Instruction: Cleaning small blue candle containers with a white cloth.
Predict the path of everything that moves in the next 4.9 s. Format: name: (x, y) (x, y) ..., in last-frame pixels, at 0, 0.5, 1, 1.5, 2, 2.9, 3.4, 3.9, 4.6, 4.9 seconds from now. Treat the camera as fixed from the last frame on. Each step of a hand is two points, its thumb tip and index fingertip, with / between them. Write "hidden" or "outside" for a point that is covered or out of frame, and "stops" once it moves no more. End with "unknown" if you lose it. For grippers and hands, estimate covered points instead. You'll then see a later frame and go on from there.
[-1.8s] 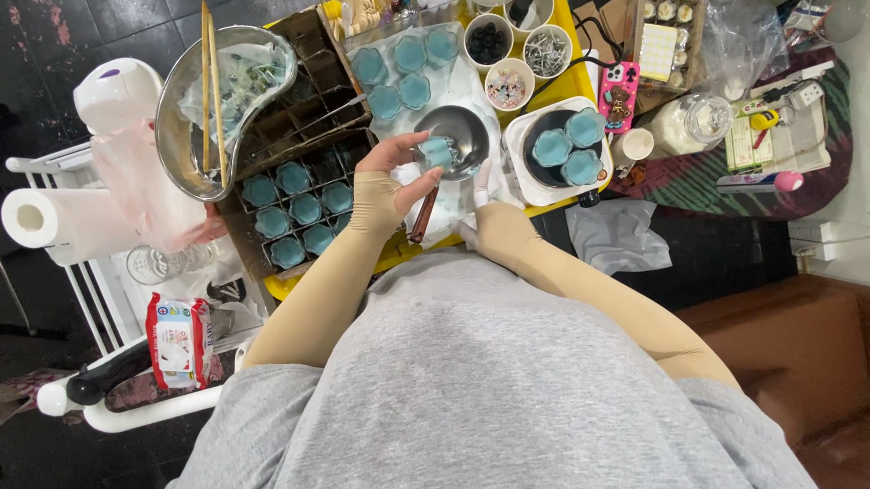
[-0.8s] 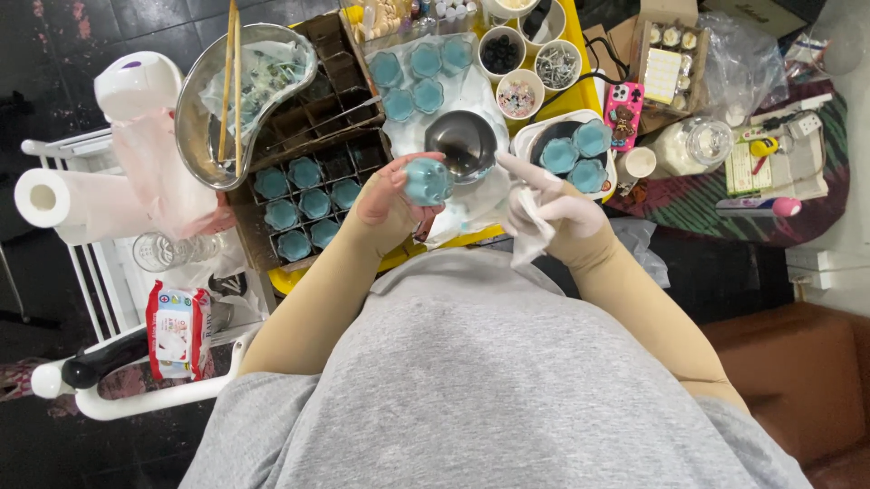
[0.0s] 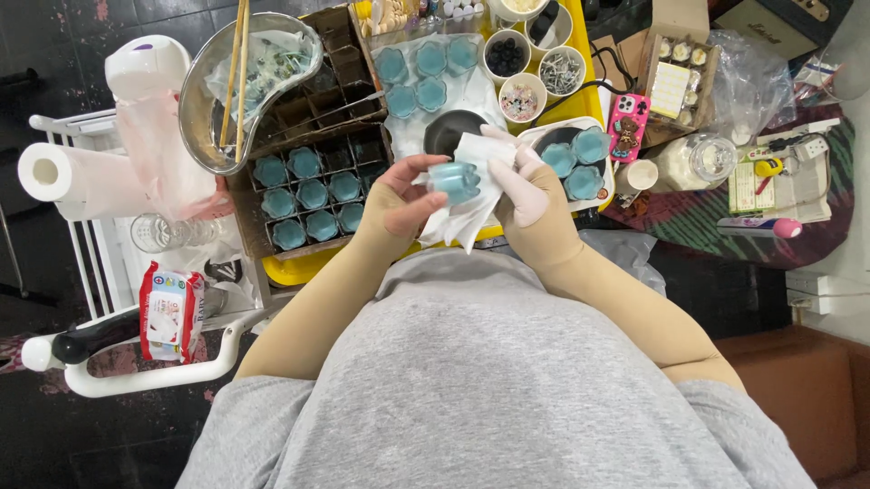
small blue flower-shaped glass candle: (454, 182) (426, 163) (443, 147) (458, 176) (463, 195) (442, 185) (447, 196) (445, 198) (445, 188) (458, 182)
white wiping cloth: (472, 197) (506, 200) (481, 175) (481, 181) (480, 181) (495, 209) (457, 181) (477, 209) (498, 171) (476, 161)
left hand: (438, 196)/(442, 160) (420, 186)/(413, 145) (416, 142)/(443, 152) (432, 160)/(451, 153) (444, 171)/(450, 159) (427, 162)/(434, 149) (434, 166)/(440, 147) (432, 173)/(442, 155) (461, 223)/(459, 157) (462, 203)/(459, 162)
right hand: (492, 168)/(478, 137) (528, 169)/(504, 138) (498, 160)/(492, 114) (486, 172)/(482, 121) (488, 181)/(481, 131) (513, 182)/(497, 130) (473, 194)/(465, 143) (506, 225)/(490, 179) (520, 162)/(506, 143) (492, 172)/(496, 110)

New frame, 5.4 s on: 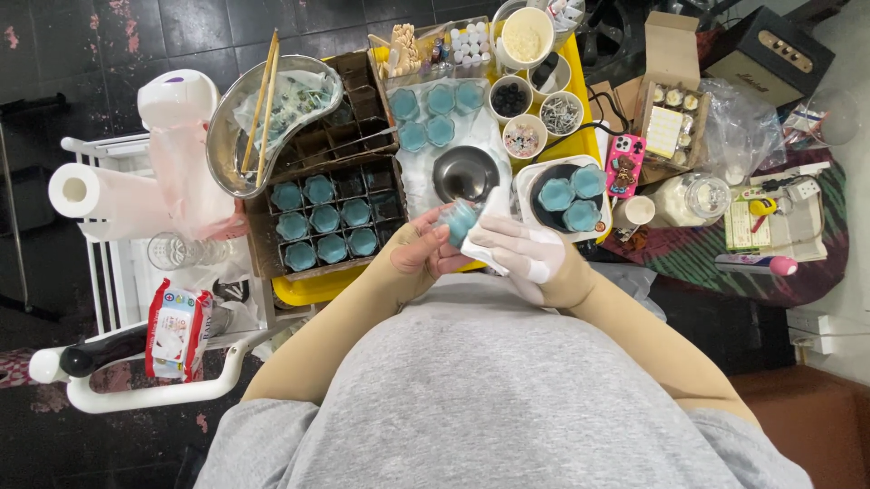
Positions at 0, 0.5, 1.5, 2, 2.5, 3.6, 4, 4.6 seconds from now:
small blue flower-shaped glass candle: (459, 223) (462, 221) (453, 228) (493, 247) (485, 234) (451, 213) (489, 180) (516, 231)
white wiping cloth: (487, 239) (488, 210) (506, 245) (492, 213) (482, 255) (479, 253) (518, 234) (523, 197)
left hand: (443, 227)/(463, 204) (470, 247)/(462, 200) (443, 242)/(444, 207) (487, 263)/(489, 233) (492, 257)/(480, 220) (445, 234)/(459, 195) (485, 205)/(486, 154) (513, 252)/(518, 217)
right hand: (502, 256)/(490, 250) (504, 208)/(506, 154) (531, 243)/(523, 196) (500, 212)/(478, 199) (526, 173)/(458, 204) (500, 257)/(474, 240) (536, 223)/(548, 176) (531, 199)/(527, 166)

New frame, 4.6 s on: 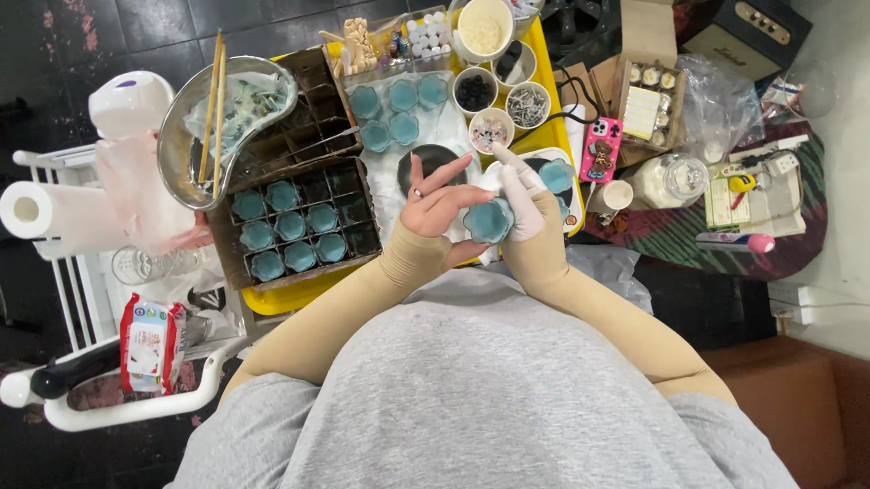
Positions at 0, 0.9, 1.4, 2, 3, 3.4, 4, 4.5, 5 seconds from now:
small blue flower-shaped glass candle: (488, 219) (436, 207) (461, 253) (453, 256) (432, 109) (435, 112) stops
white wiping cloth: (492, 183) (493, 198) (461, 218) (498, 240) (508, 223) (503, 222) (497, 217) (472, 226) (476, 226)
left hand: (487, 240)/(488, 204) (455, 233)/(421, 172) (466, 287)/(444, 173) (444, 274)/(461, 187) (441, 133)/(428, 90) (431, 121)/(422, 78) (354, 213)/(330, 200) (330, 211)/(306, 200) (341, 222)/(312, 216)
right hand: (501, 185)/(494, 151) (503, 169)/(490, 139) (473, 225)/(445, 215) (513, 211)/(478, 200) (519, 195)/(495, 177) (510, 199)/(486, 183) (498, 201)/(472, 186) (472, 209)/(445, 201) (478, 207)/(452, 200)

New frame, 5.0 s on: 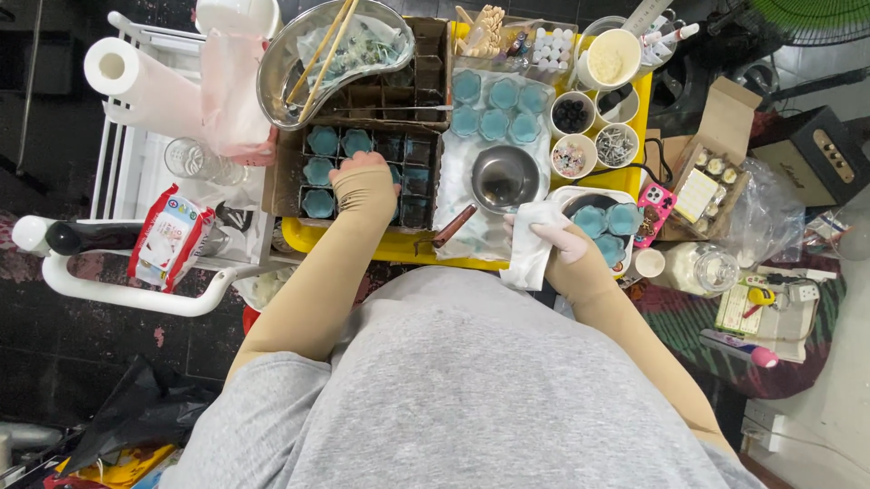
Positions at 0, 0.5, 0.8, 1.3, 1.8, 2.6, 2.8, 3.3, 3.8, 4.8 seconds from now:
small blue flower-shaped glass candle: (393, 175) (389, 173) (383, 173) (407, 195) (466, 199) (511, 206) (509, 207) (506, 208) (503, 198) (535, 174)
white wiping cloth: (530, 244) (530, 246) (533, 246) (525, 246) (536, 258) (506, 269) (505, 271) (500, 273) (539, 279) (516, 265)
left hand: (397, 190)/(374, 173) (398, 194)/(375, 180) (390, 188)/(362, 166) (387, 192)/(403, 181) (446, 213)/(464, 175) (498, 229)/(504, 183) (499, 232)/(503, 187) (499, 236)/(502, 190) (496, 221)/(493, 177) (532, 184)/(531, 157)
right hand: (541, 228)/(518, 212) (543, 232)/(519, 214) (544, 230)/(519, 213) (531, 230)/(507, 214) (539, 243)/(520, 238) (508, 269)/(541, 202) (506, 272)/(535, 207) (498, 275)/(524, 208) (542, 270)/(539, 212) (516, 269)/(554, 222)

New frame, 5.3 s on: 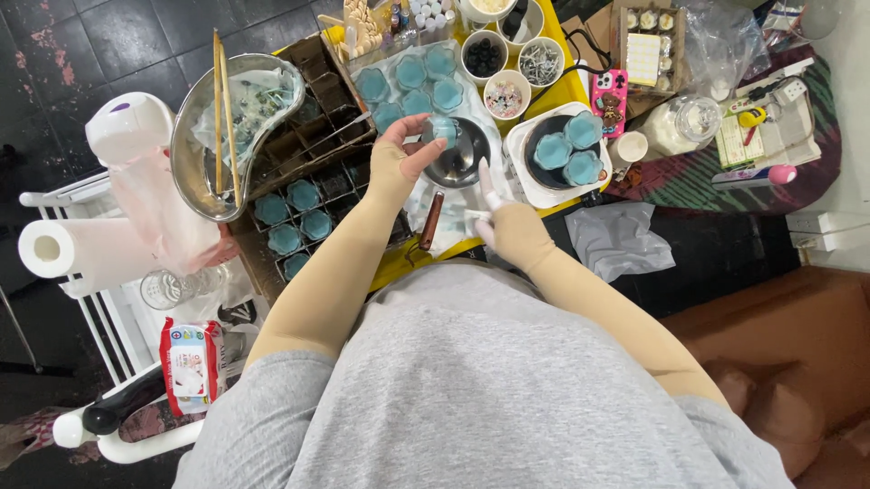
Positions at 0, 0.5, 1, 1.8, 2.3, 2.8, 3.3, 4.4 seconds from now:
small blue flower-shaped glass candle: (440, 132) (441, 132) (444, 154) (446, 182) (441, 182) (441, 182) (445, 178) (420, 133)
white wiping cloth: (478, 224) (479, 234) (493, 229) (477, 231) (472, 239) (467, 243) (471, 241) hidden
left hand: (441, 143)/(429, 117) (441, 142)/(430, 116) (445, 180)/(432, 137) (454, 205)/(439, 163) (452, 206)/(435, 165) (450, 205)/(433, 166) (452, 202)/(436, 162) (422, 145)/(407, 119)
right hand: (480, 222)/(488, 160) (477, 231)/(486, 168) (490, 227)/(499, 156) (474, 230)/(468, 161) (467, 236)/(458, 173) (463, 238)/(449, 176) (467, 233)/(446, 180) (484, 215)/(477, 162)

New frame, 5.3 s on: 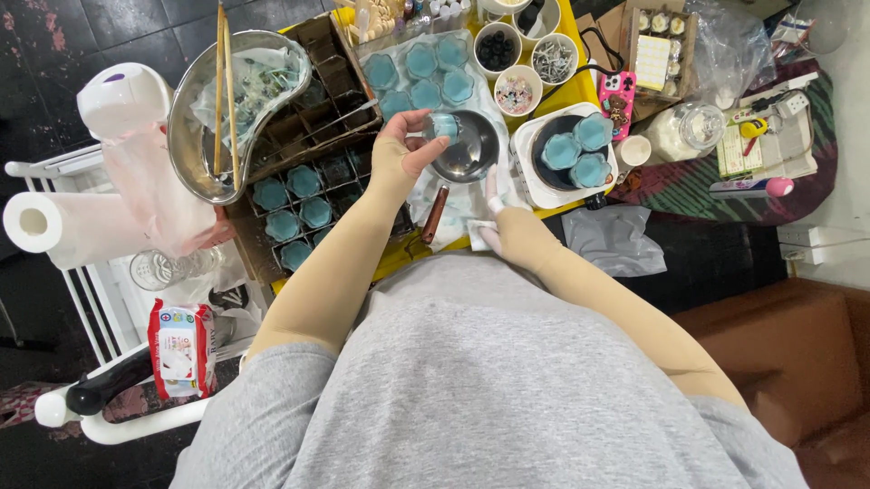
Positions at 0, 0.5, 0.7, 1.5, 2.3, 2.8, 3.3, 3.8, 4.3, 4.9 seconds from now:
small blue flower-shaped glass candle: (440, 128) (460, 152) (470, 158) (473, 157) (436, 127) (436, 129) (439, 133) (461, 172) (458, 173) (449, 142)
white wiping cloth: (481, 234) (497, 228) (487, 222) (524, 223) (486, 225) (484, 219) (500, 219) (487, 227) (482, 230) (500, 219)
left hand: (444, 140)/(429, 113) (460, 182)/(451, 134) (472, 183)/(461, 139) (476, 184)/(462, 138) (439, 139)/(425, 111) (437, 142)/(423, 114) (440, 147)/(429, 114) (448, 200)/(454, 167) (452, 202)/(458, 163) (451, 170)/(436, 122)
right hand: (483, 231)/(498, 165) (497, 227)/(517, 144) (484, 222)/(500, 139) (527, 214)/(507, 147) (486, 214)/(498, 149) (490, 217)/(497, 182) (504, 221)/(511, 165) (492, 226)/(490, 148) (484, 229)/(476, 155) (502, 214)/(498, 151)

